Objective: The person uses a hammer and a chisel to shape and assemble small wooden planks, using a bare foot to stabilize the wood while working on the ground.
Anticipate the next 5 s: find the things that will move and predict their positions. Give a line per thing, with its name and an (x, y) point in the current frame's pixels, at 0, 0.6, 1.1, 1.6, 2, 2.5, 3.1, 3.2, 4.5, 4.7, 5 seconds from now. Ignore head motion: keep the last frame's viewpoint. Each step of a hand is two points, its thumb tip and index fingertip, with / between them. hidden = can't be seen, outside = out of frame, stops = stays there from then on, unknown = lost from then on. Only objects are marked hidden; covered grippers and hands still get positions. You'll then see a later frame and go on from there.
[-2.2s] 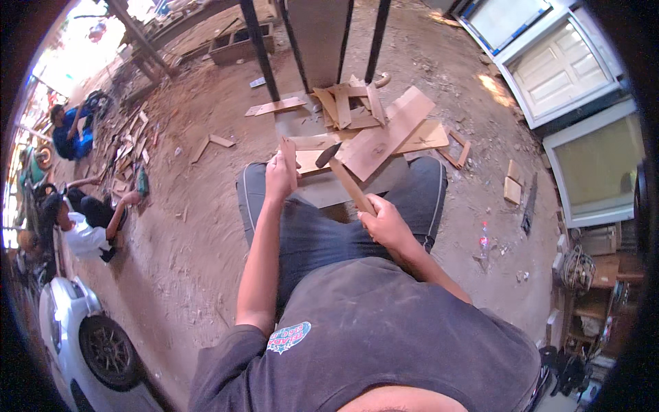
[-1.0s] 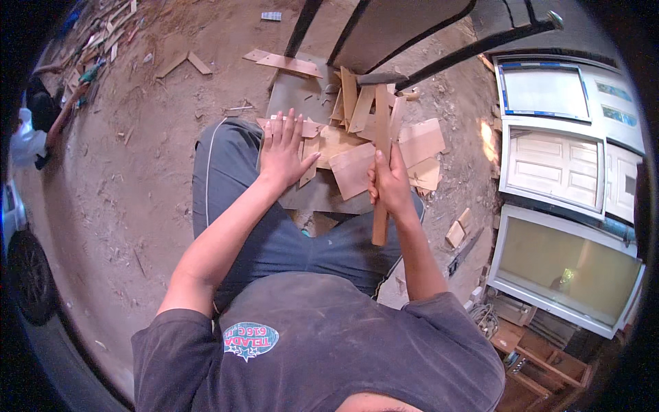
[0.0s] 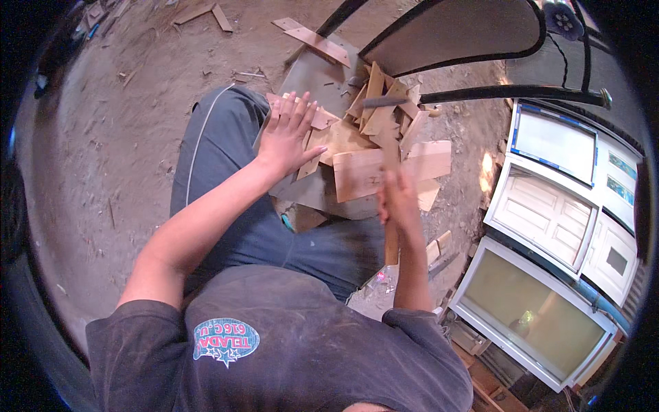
wooden-handled hammer: (390, 160) (382, 163) (370, 169) (389, 171) (346, 173) (384, 164) (363, 168) (369, 167) (364, 173) (352, 178) (367, 198)
right hand: (387, 169)/(380, 169) (373, 174)/(368, 176) (370, 177)/(367, 182) (368, 185)/(371, 184) (355, 189)/(361, 188) (367, 186)/(373, 184) (365, 188)/(372, 184) (368, 187)/(374, 184) (364, 195)/(372, 193) (360, 195)/(368, 193) (366, 221)/(372, 222)

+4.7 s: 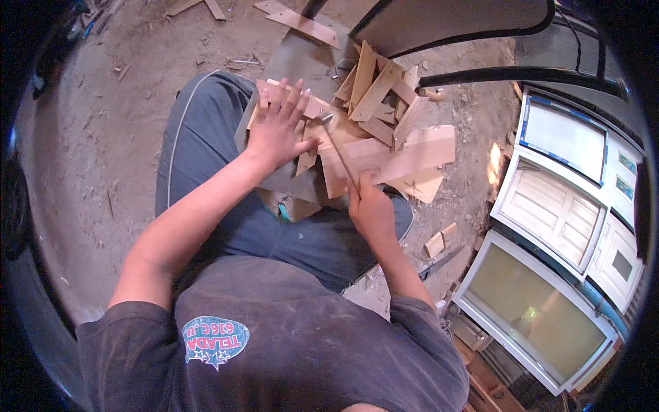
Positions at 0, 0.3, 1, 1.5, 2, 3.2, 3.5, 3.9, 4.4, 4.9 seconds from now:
wooden-handled hammer: (344, 167) (360, 188) (368, 236) (357, 222) (358, 197) stops
L-shaped pair of joined wooden slats: (312, 115) (313, 115) (314, 126) (320, 207) (314, 305) (320, 315) (310, 299) (339, 232) (288, 191) (235, 122)
left hand: (315, 142)/(305, 93) (316, 138)/(305, 88) (286, 109)/(286, 89) (279, 180)/(317, 164) (265, 243)/(316, 231) (272, 274)/(280, 275) (268, 263)/(273, 262) (286, 231)/(308, 174) (279, 196)/(285, 181) (223, 138)/(246, 128)
right hand: (353, 185)/(361, 183) (358, 213)/(366, 214) (357, 243)/(351, 245) (350, 240)/(356, 238) (352, 214)/(371, 215) (354, 256)/(349, 236) (313, 257)/(307, 243) (360, 236)/(352, 221) (310, 197)/(306, 188) (344, 91)/(347, 86)

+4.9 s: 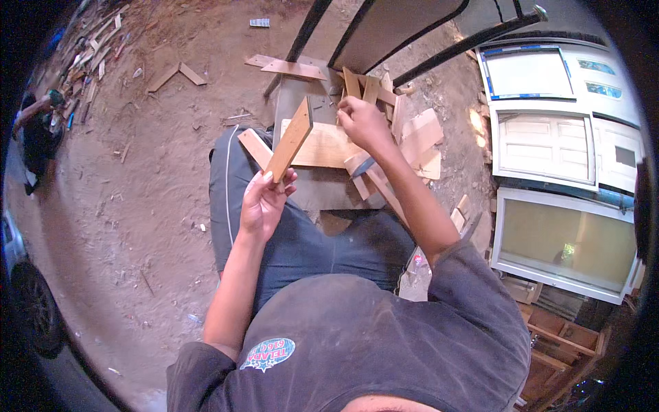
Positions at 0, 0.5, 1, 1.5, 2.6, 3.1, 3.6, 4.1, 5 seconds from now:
L-shaped pair of joined wooden slats: (280, 154) (297, 167) (296, 170) (300, 174) (330, 167) (330, 167) (330, 167) (319, 144) (300, 135)
pinkish mitred wooden slat: (290, 68) (290, 68) (290, 68) (290, 68) (292, 67) (293, 71) (312, 127) (325, 155) (322, 155)
left hand: (267, 174)/(281, 162) (290, 180)/(291, 168) (286, 179)/(286, 166) (271, 162)/(281, 161) (281, 82)/(276, 77) (276, 73)/(282, 61) (297, 129)/(294, 127) (312, 155)/(305, 146) (304, 154)/(297, 125)
right hand: (344, 112)/(343, 107) (327, 94)/(327, 96) (331, 96)/(338, 95) (403, 190)/(406, 192) (394, 202)/(397, 203) (392, 204)/(396, 205) (387, 203)/(390, 203) (389, 200)/(392, 202) (397, 197)/(399, 197)

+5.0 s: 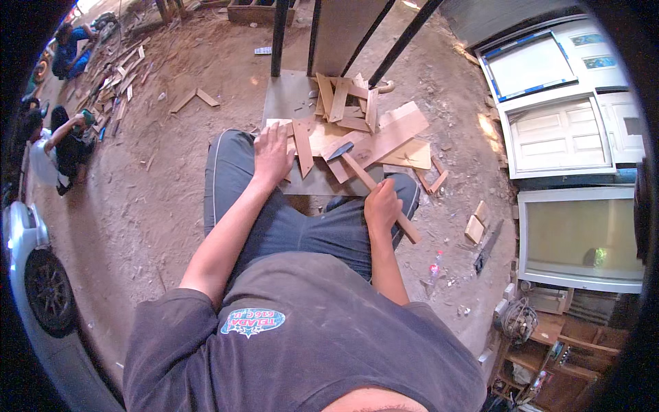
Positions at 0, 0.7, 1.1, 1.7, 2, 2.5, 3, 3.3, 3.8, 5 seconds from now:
L-shaped pair of joined wooden slats: (278, 128) (272, 133) (276, 138) (269, 138) (265, 139) (267, 137) (270, 140) (270, 137) (267, 138) (264, 140)
left hand: (292, 151)/(282, 125) (308, 137)/(296, 115) (297, 145)/(293, 118) (305, 144)/(301, 119) (300, 148)/(296, 123) (302, 147)/(297, 122) (259, 145)/(251, 148) (278, 171)/(273, 168) (309, 148)/(301, 120) (308, 148)/(297, 121)

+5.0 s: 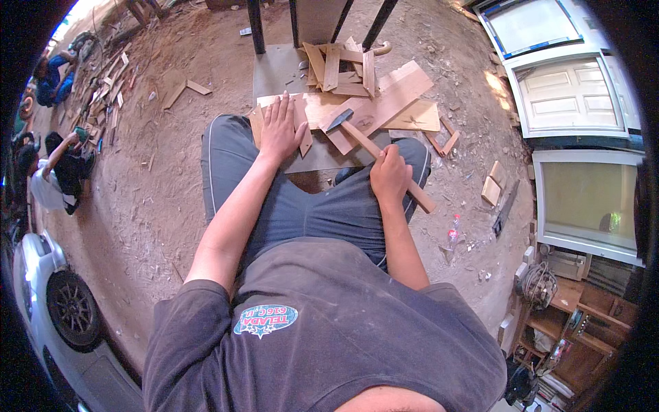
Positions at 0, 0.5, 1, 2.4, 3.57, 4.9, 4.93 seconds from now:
small metal nail: hidden hidden hidden (324, 116) (296, 99) (301, 101) (301, 101)
left hand: (305, 122)/(290, 96) (306, 122)/(290, 95) (306, 122)/(290, 96) (308, 125)/(290, 97) (309, 131)/(294, 99) (298, 103)/(297, 99) (299, 103)/(297, 99)
right hand: (382, 153)/(386, 153) (382, 153)/(386, 153) (382, 153)/(386, 153) (327, 116)/(326, 115) (300, 101)/(301, 96) (303, 107)/(306, 94) (303, 107)/(306, 94)

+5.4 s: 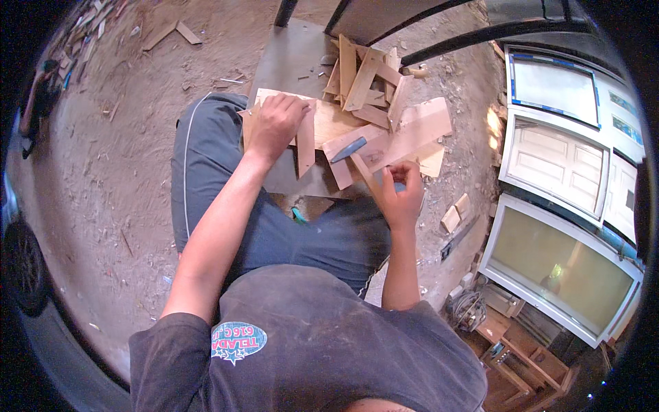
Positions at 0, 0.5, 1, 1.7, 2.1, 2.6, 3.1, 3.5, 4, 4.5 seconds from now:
wooden-handled hammer: (371, 183) (369, 180) (347, 141) (329, 123) (324, 123) (345, 131) (341, 134) (343, 134) (343, 134) (347, 138)
right hand: (382, 171)/(395, 165) (367, 190)/(374, 181) (346, 153)/(353, 155) (300, 154)/(334, 138) (308, 155)/(333, 133) (346, 146)/(354, 148) (345, 150)/(355, 150) stops

